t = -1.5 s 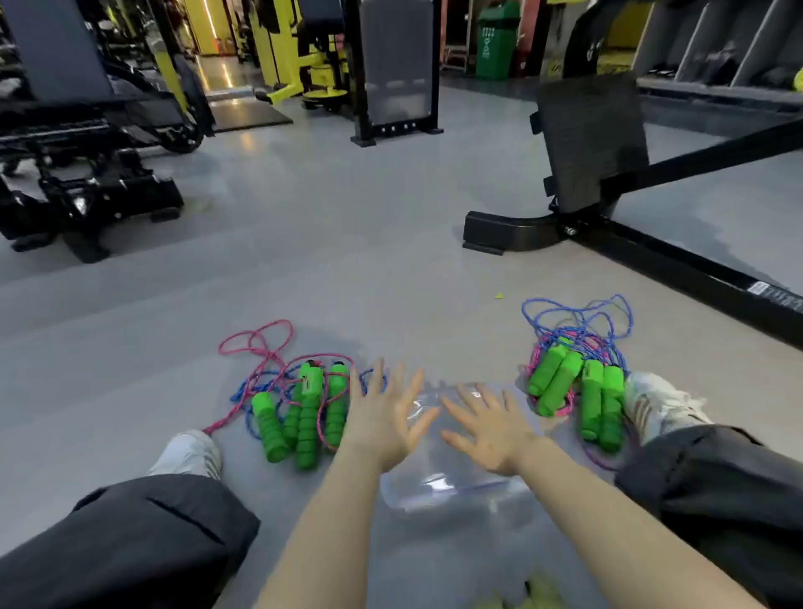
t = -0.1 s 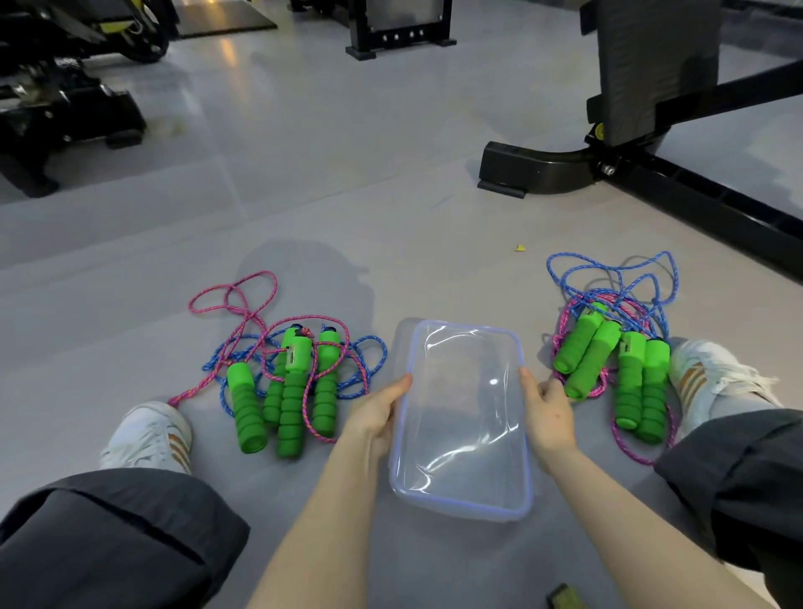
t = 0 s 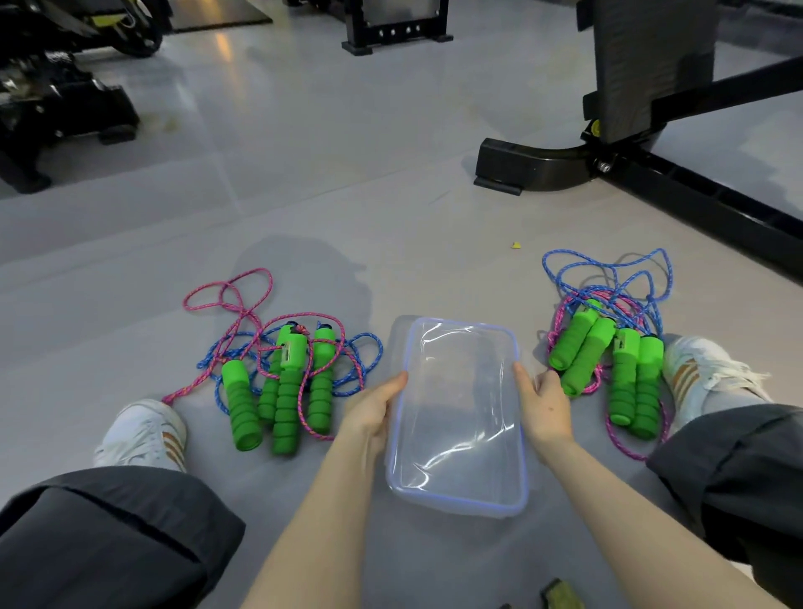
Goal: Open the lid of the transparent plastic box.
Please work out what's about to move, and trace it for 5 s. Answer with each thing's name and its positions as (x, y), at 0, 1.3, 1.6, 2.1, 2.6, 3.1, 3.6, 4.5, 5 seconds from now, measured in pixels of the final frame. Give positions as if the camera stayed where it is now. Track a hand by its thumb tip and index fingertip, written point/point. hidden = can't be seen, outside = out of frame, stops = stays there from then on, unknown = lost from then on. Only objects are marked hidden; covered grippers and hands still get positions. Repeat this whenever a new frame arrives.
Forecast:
clear plastic box: (457, 422) (466, 427) (465, 423) (462, 414) (453, 413) (453, 413) (458, 395) (454, 401) (374, 316)
clear lid with blue rim: (457, 413) (465, 422) (463, 414) (460, 403) (456, 401) (458, 399) (460, 378) (507, 306) (596, 255)
left hand: (411, 382)/(420, 393) (504, 416)/(483, 380) (490, 408)/(471, 397) (473, 381)/(456, 359) (362, 393)/(369, 401) (363, 393)/(353, 386) (380, 367)/(351, 338) (368, 385)/(364, 413) (274, 320)/(296, 336)
right hand: (517, 367)/(534, 393) (483, 310)/(492, 326) (520, 340)/(516, 361) (498, 356)/(512, 357) (397, 413)/(399, 357) (393, 406)/(405, 351) (561, 356)/(556, 370) (607, 300)/(593, 298) (690, 278)/(692, 280)

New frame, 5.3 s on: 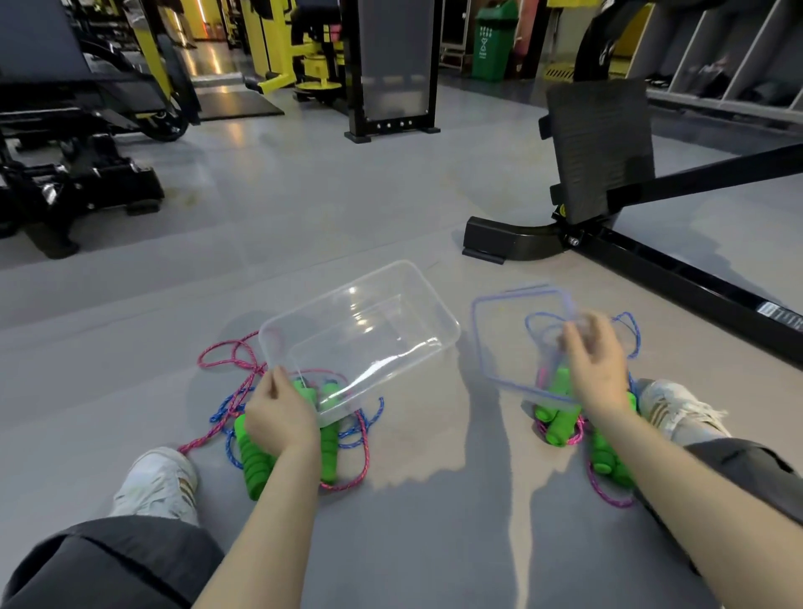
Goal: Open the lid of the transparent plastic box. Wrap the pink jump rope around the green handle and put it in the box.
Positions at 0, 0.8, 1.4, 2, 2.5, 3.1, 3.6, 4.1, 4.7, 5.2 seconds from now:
clear plastic box: (360, 339) (453, 365) (472, 414) (470, 423) (465, 432) (454, 433) (458, 441) stops
clear lid with blue rim: (529, 345) (463, 444) (463, 444) (463, 444) (466, 444) (454, 451) stops
pink jump rope with green handles: (269, 439) (269, 439) (269, 439) (269, 439) (269, 439) (269, 439) (269, 439) (267, 434) (287, 387) (294, 342)
left hand: (272, 372)/(294, 387) (402, 402)/(390, 404) (431, 400)/(423, 395) (423, 413)/(422, 419) (446, 409)/(431, 408) (438, 435)/(413, 394) (278, 421)/(252, 417) (237, 457)/(225, 442) (271, 374)/(286, 379) (307, 376)/(298, 333)
right hand: (569, 325)/(566, 320) (482, 380)/(499, 376) (518, 422)/(508, 425) (521, 413)/(515, 422) (526, 463)/(560, 459) (521, 424)/(528, 387) (352, 407)/(344, 393) (289, 446)/(318, 424) (303, 387)/(294, 372) (354, 354)/(336, 292)

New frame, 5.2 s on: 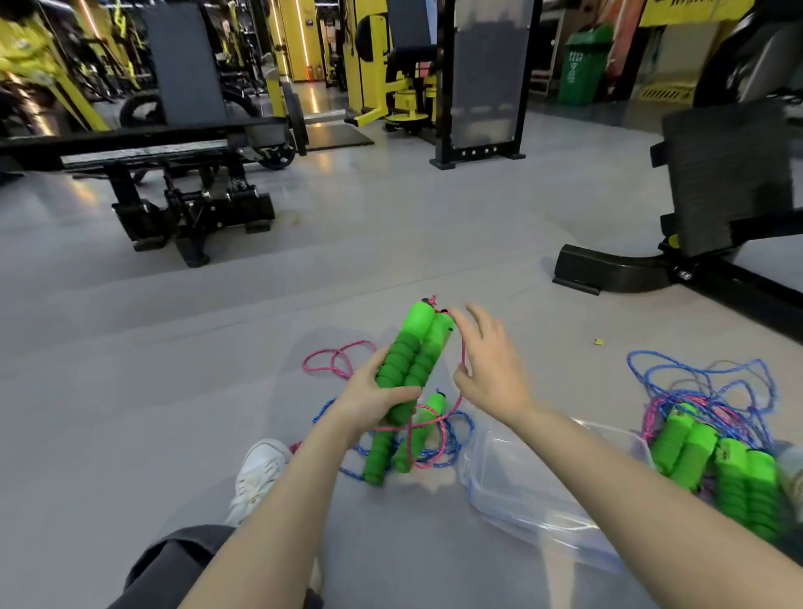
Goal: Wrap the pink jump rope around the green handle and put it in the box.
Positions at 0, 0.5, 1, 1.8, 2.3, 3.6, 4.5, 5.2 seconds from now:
pink jump rope with green handles: (413, 358) (441, 369) (430, 387) (439, 364) (421, 295) (365, 208) (540, 234) (519, 316)
left hand: (423, 391)/(416, 350) (436, 403)/(433, 327) (411, 418)/(427, 366) (411, 376)/(449, 365) (375, 308)/(415, 294) (327, 244)/(354, 214) (493, 253)/(542, 235) (480, 328)/(516, 318)
right hand: (462, 374)/(449, 314) (477, 383)/(464, 345) (451, 412)/(444, 363) (469, 391)/(453, 343) (450, 327)/(451, 324) (679, 81)/(676, 112) (562, 276)/(554, 273) (552, 315)/(571, 336)

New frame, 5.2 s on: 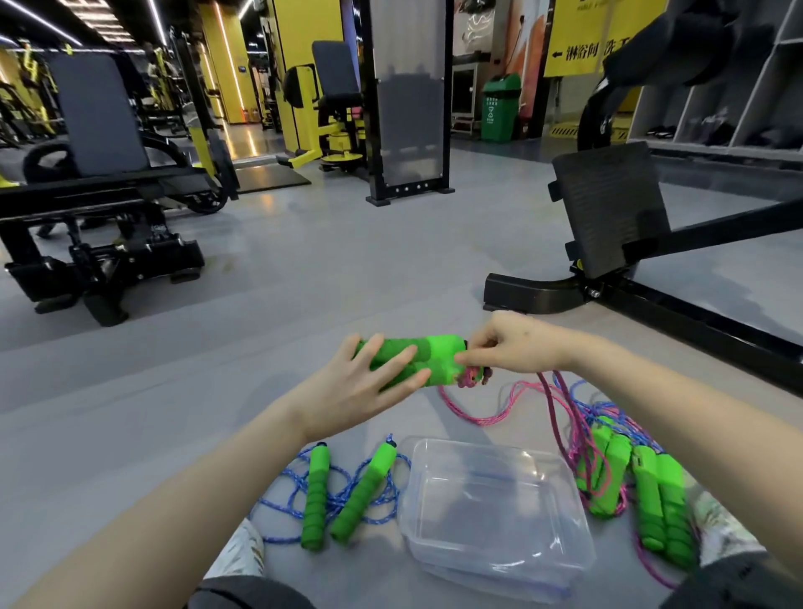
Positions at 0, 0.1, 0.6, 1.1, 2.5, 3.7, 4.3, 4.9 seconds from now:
pink jump rope with green handles: (424, 360) (434, 373) (499, 386) (436, 320) (418, 308) (496, 342) (403, 346) (520, 376)
left hand: (390, 376)/(423, 362) (397, 380)/(432, 370) (455, 393)/(490, 381) (396, 342)/(434, 325) (377, 329)/(416, 312) (447, 359)/(485, 344) (376, 358)/(406, 344) (475, 388)/(510, 375)
right hand: (455, 356)/(475, 374) (450, 342)/(491, 357) (479, 287)/(488, 329) (465, 344)/(452, 362) (467, 338)/(453, 361) (496, 364)/(519, 350) (446, 358)/(475, 380) (502, 309)/(528, 345)

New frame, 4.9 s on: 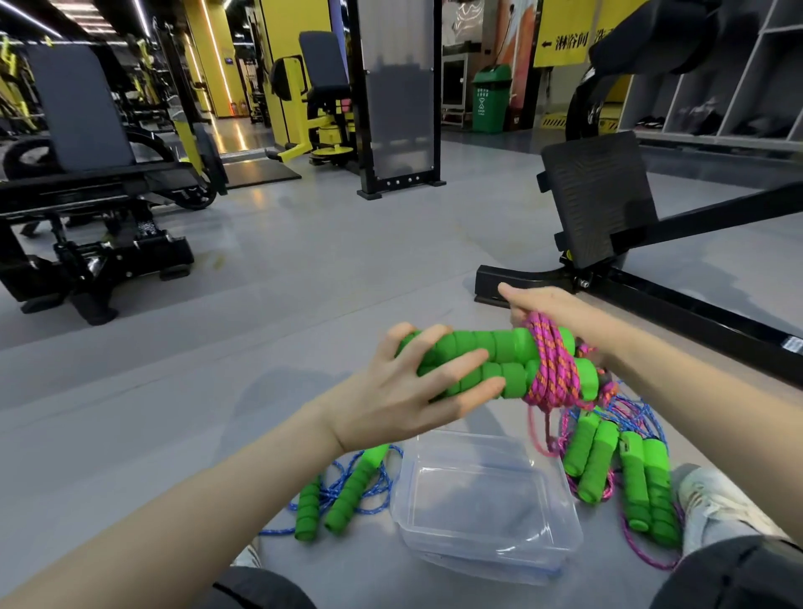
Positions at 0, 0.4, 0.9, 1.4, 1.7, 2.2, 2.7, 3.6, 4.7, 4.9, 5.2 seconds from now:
pink jump rope with green handles: (506, 364) (426, 311) (401, 329) (461, 380) (401, 352) (332, 320) (308, 315) (525, 347) (405, 297) (413, 301) (413, 311)
left hand: (461, 377)/(494, 363) (383, 331)/(420, 312) (366, 343)/(400, 327) (425, 389)/(451, 378) (365, 365)/(396, 352) (285, 366)/(330, 319) (257, 370)/(298, 323) (469, 360)/(504, 347) (349, 341)/(399, 300) (373, 332)/(408, 313) (367, 347)/(412, 312)
right hand: (488, 299)/(513, 334) (464, 337)/(454, 358) (457, 358)/(462, 368) (477, 275)/(490, 291) (490, 317)/(529, 306) (446, 315)/(480, 318) (448, 309)/(433, 323) (539, 283)/(535, 272) (456, 313)/(459, 311) (459, 308)/(460, 302) (457, 311)/(448, 306)

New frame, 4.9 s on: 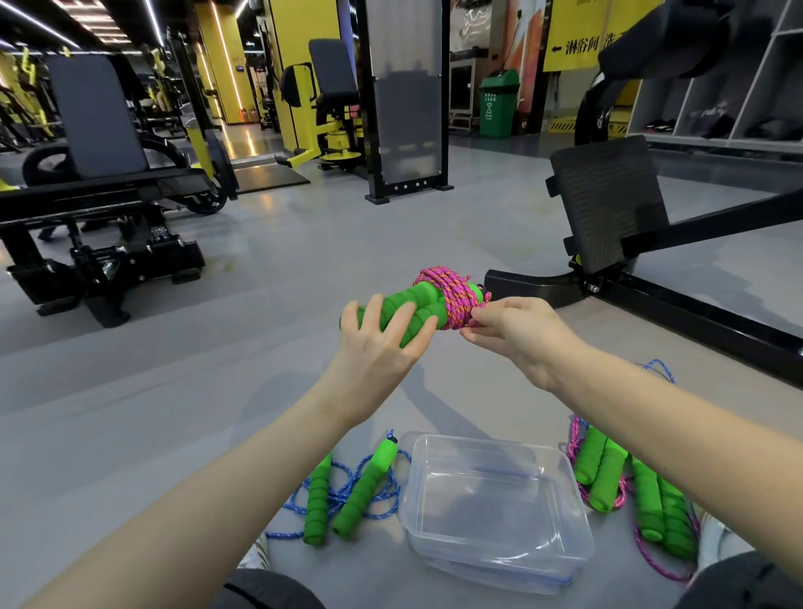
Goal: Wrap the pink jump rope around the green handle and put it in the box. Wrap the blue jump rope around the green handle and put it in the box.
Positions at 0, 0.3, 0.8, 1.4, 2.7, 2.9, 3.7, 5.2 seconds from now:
pink jump rope with green handles: (423, 305) (423, 316) (463, 358) (520, 454) (499, 474) (499, 475) (456, 470) (456, 470)
blue jump rope with green handles: (340, 491) (340, 491) (340, 491) (340, 491) (340, 491) (340, 491) (334, 486) (369, 452)
left hand: (383, 337)/(418, 318) (377, 351)/(422, 316) (419, 363)/(457, 355) (452, 467)/(493, 462) (486, 493)/(493, 468) (484, 492)/(494, 468) (326, 473)/(322, 445) (351, 489)/(365, 441)
right hand: (469, 313)/(470, 307) (467, 316)/(458, 311) (493, 361)/(485, 312) (534, 483)/(524, 439) (514, 502)/(508, 444) (515, 509)/(504, 446) (372, 458)/(360, 450) (390, 452)/(373, 426)

